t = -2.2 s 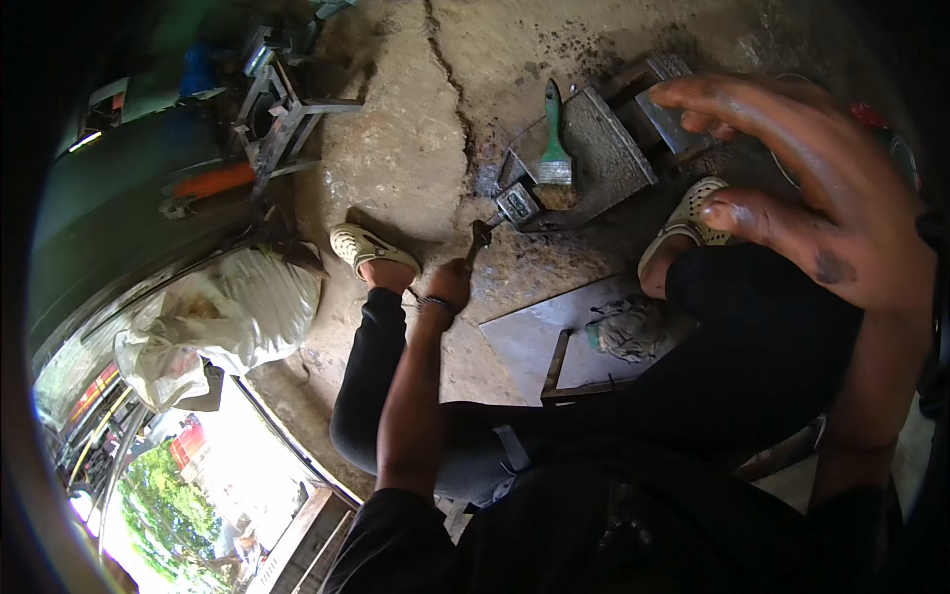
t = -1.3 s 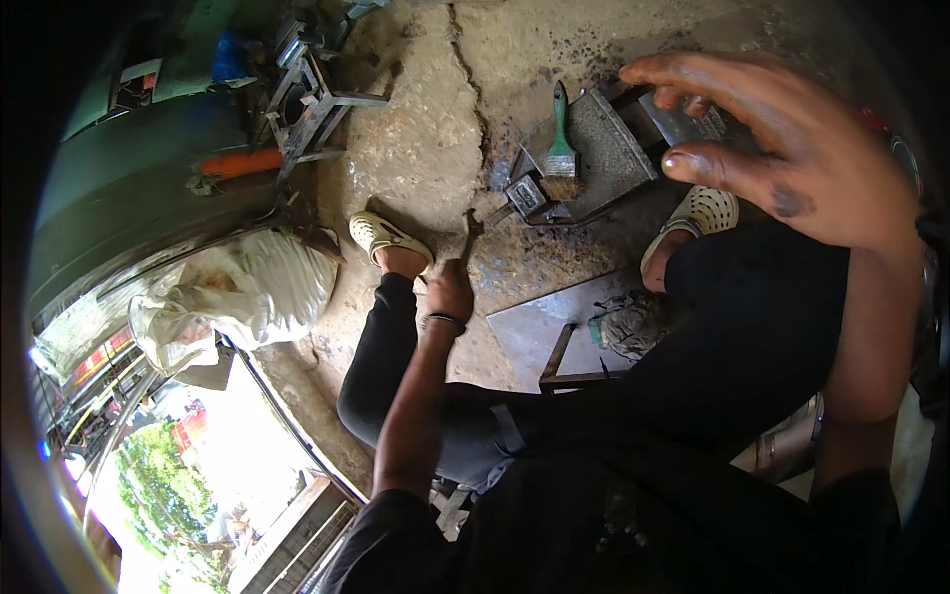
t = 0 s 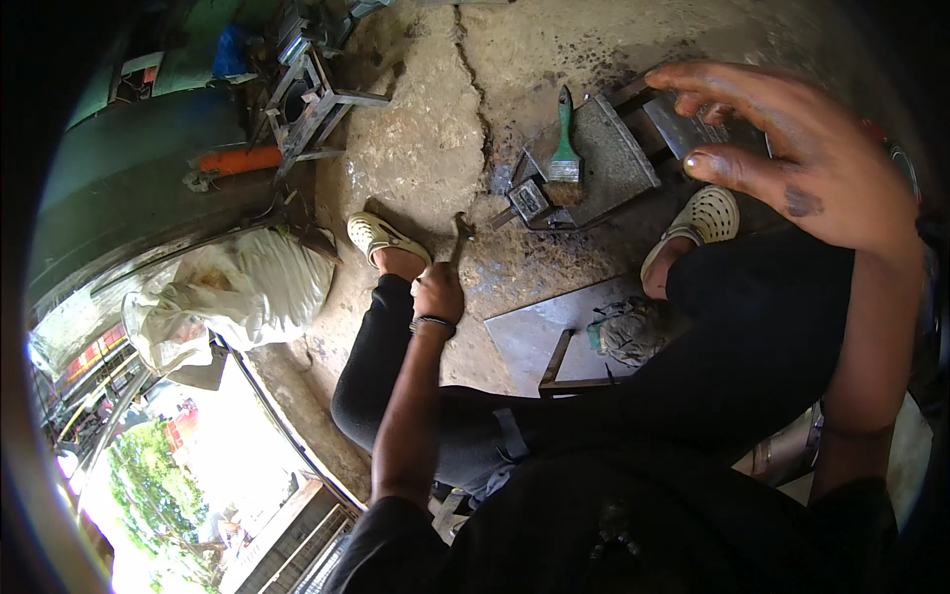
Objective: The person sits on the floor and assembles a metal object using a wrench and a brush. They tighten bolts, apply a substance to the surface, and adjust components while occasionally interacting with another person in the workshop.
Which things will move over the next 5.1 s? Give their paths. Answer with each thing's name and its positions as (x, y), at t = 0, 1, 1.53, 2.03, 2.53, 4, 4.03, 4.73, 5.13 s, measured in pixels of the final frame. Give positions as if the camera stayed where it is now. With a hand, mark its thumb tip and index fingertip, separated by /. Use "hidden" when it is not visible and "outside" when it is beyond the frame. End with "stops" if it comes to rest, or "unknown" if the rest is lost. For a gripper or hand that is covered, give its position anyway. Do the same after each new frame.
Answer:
silver adjustable wrench: (457, 249) (462, 214) (497, 253) (496, 244) (497, 256) (477, 259) (483, 258) (485, 245) (457, 234)
left hand: (452, 266)/(448, 270) (448, 214)/(448, 221) (495, 277)/(491, 271) (501, 274)/(495, 261) (506, 286)/(498, 273) (474, 279)/(468, 280) (478, 284)/(473, 282) (480, 258)/(482, 255) (447, 239)/(457, 246)
right hand: (698, 160)/(668, 80) (680, 134)/(652, 67) (719, 171)/(677, 77) (697, 156)/(662, 68) (694, 155)/(639, 71) (726, 180)/(683, 78) (722, 180)/(678, 80) (709, 170)/(663, 75) (673, 174)/(627, 68)

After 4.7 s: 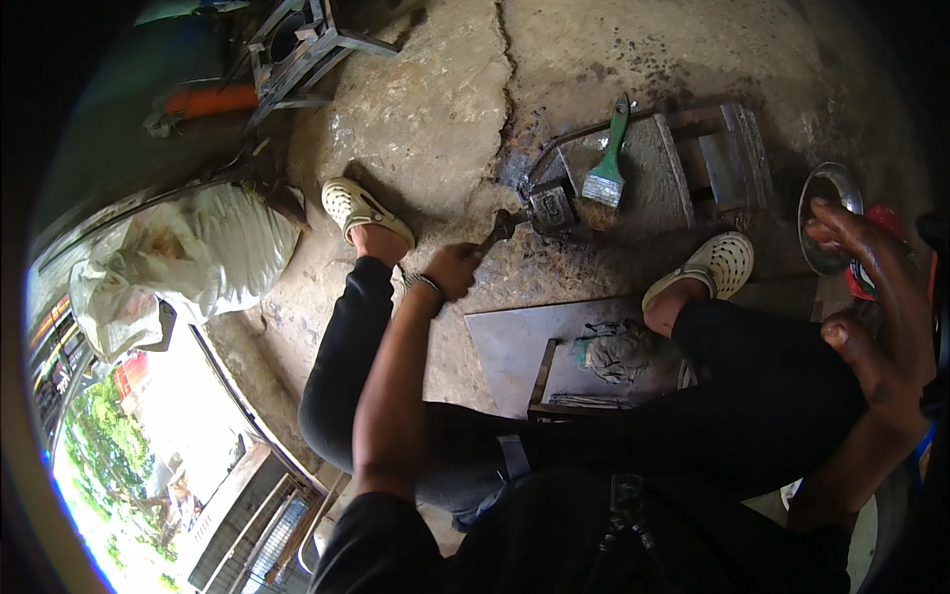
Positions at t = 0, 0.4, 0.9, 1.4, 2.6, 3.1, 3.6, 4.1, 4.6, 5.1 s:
silver adjustable wrench: (488, 242) (458, 225) (448, 223) (418, 182) (450, 141) stops
green-handled paintbrush: (607, 168) (607, 168) (607, 168) (607, 168) (607, 168) (607, 168) (607, 168) (627, 171) (845, 224) (826, 236)
left hand: (479, 254)/(480, 249) (445, 227)/(453, 235) (423, 222)/(413, 231) (399, 197)/(403, 213) (519, 298)/(506, 261) (525, 159)/(492, 104) (546, 152)/(508, 83) (564, 161)/(539, 101) (494, 168)/(477, 123) (664, 195)/(658, 178)
right hand: (822, 328)/(826, 208) (801, 331)/(804, 186) (865, 295)/(861, 183) (880, 276)/(874, 180) (883, 220)/(867, 130) unknown

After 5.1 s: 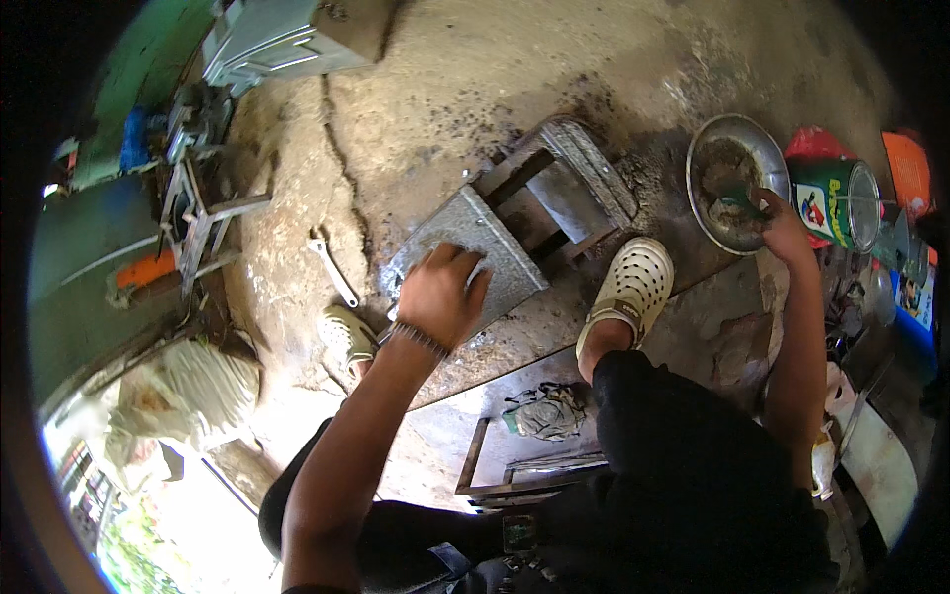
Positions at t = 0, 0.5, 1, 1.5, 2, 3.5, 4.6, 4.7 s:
green-handled paintbrush: (741, 202) (738, 181) (748, 188) (575, 185) (580, 266) (579, 262) (727, 174) (748, 184)
rectangular steel plate: (566, 202) (568, 216) (457, 278) (454, 270) stops
left hand: (485, 276)/(478, 259) (554, 196)/(532, 169) (439, 245)/(431, 239) (345, 439)/(330, 396) (345, 439)/(323, 377) (367, 430)/(346, 364) (362, 439)/(345, 376) (359, 437)/(340, 375)
right hand: (751, 223)/(753, 192) (761, 191)/(761, 177) (746, 180)/(747, 171) (569, 186)/(564, 176) (577, 272)/(570, 255) (577, 277)/(579, 263) (735, 174)/(728, 162) (760, 178)/(754, 168)

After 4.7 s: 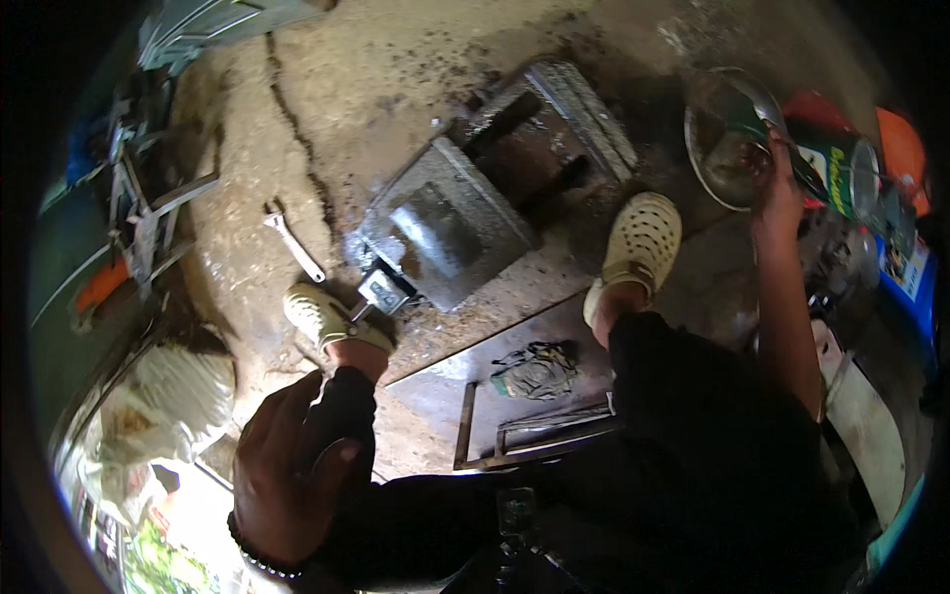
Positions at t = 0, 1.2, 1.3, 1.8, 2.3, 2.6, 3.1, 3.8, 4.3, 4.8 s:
green-handled paintbrush: (766, 146) (719, 188) stops
flat metal scraper strip: (736, 138) (736, 138) (736, 138) (741, 134) (746, 131) (760, 120) (500, 205) (524, 161) (522, 166) (518, 191)
left hand: (352, 447)/(319, 379) (400, 428)/(376, 344) (404, 425)/(383, 345) (406, 433)/(382, 358) (405, 434)/(381, 359) (410, 454)/(386, 381) (402, 505)/(362, 433) (406, 503)/(367, 430) (412, 502)/(373, 428) (409, 494)/(368, 418)
right hand: (775, 140)/(767, 127) (780, 216)/(747, 218) (757, 174)/(752, 180) (712, 127)/(731, 134) (740, 127)/(753, 124) (749, 121)/(751, 98) (594, 203)/(565, 179) (600, 156)/(583, 148) (614, 165)/(593, 145) (569, 225)/(544, 200)

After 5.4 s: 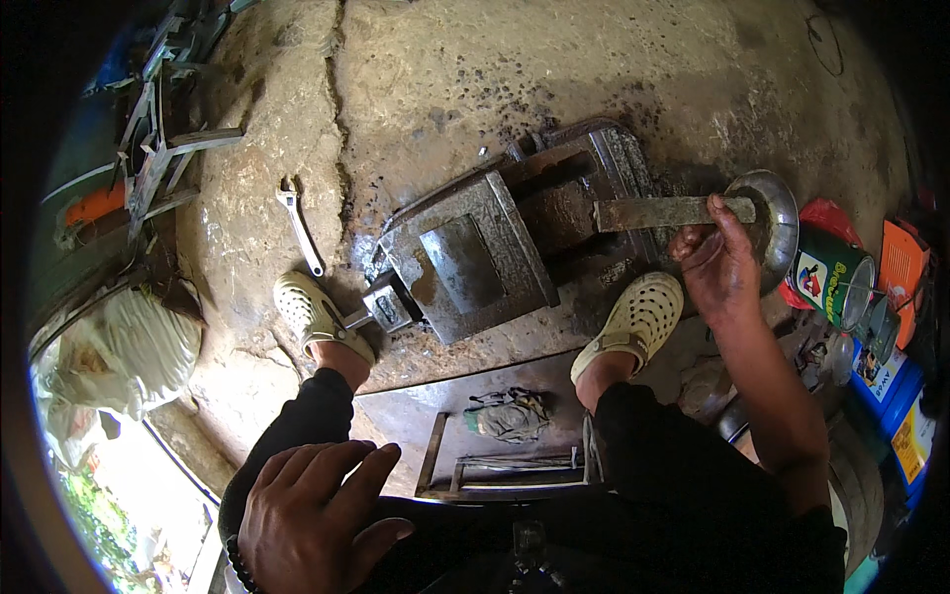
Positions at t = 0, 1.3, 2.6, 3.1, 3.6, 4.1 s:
flat metal scraper strip: (672, 212) (531, 273) (570, 281) (574, 278) (573, 267) (581, 258)
left hand: (408, 532)/(381, 451) (410, 528)/(389, 448) (413, 541)/(378, 466) (419, 542)/(387, 470) (420, 545)/(388, 472) (428, 544)/(395, 472)
right hand: (720, 202)/(705, 206) (538, 272)/(531, 249) (554, 279)/(544, 253) (563, 281)/(552, 254) (562, 264)/(548, 238) (563, 267)/(558, 240)

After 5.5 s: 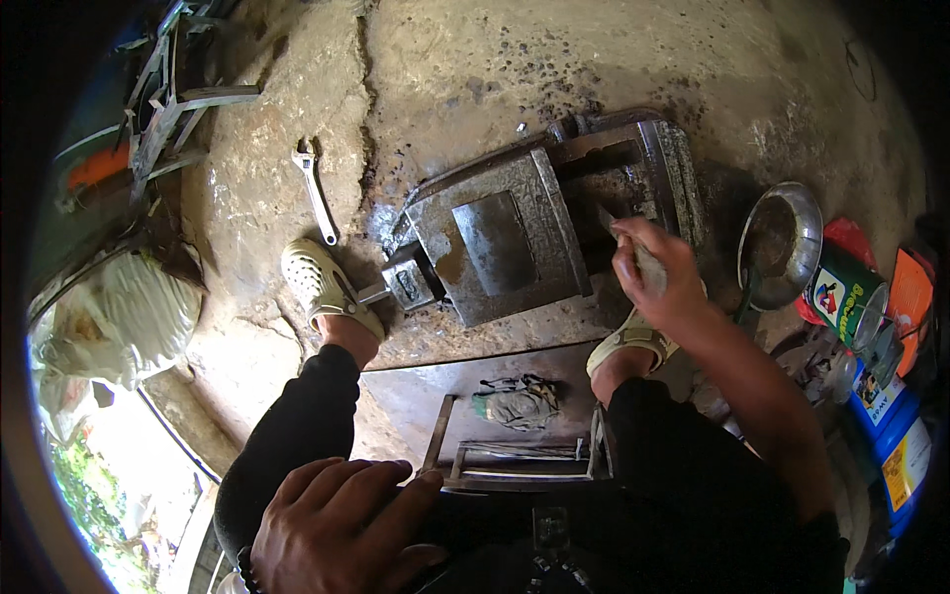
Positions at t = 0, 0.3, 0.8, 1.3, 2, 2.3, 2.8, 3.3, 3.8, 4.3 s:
flat metal scraper strip: (632, 248) (618, 240) (601, 267) (621, 265) (618, 247) (618, 250) (683, 265) (675, 202) (664, 223) (640, 178)
left hand: (448, 555)/(419, 480) (441, 550)/(412, 475) (439, 551)/(411, 477) (438, 552)/(409, 478) (443, 546)/(409, 469) (444, 547)/(412, 470) (435, 551)/(397, 474) (441, 551)/(409, 472) stops
right hand: (618, 253)/(612, 222) (601, 241)/(595, 215) (592, 254)/(586, 230) (600, 253)/(595, 228) (604, 249)/(600, 225) (604, 245)/(599, 220) (683, 273)/(670, 237) (674, 211)/(648, 192) (660, 223)/(636, 208) (639, 191)/(623, 179)

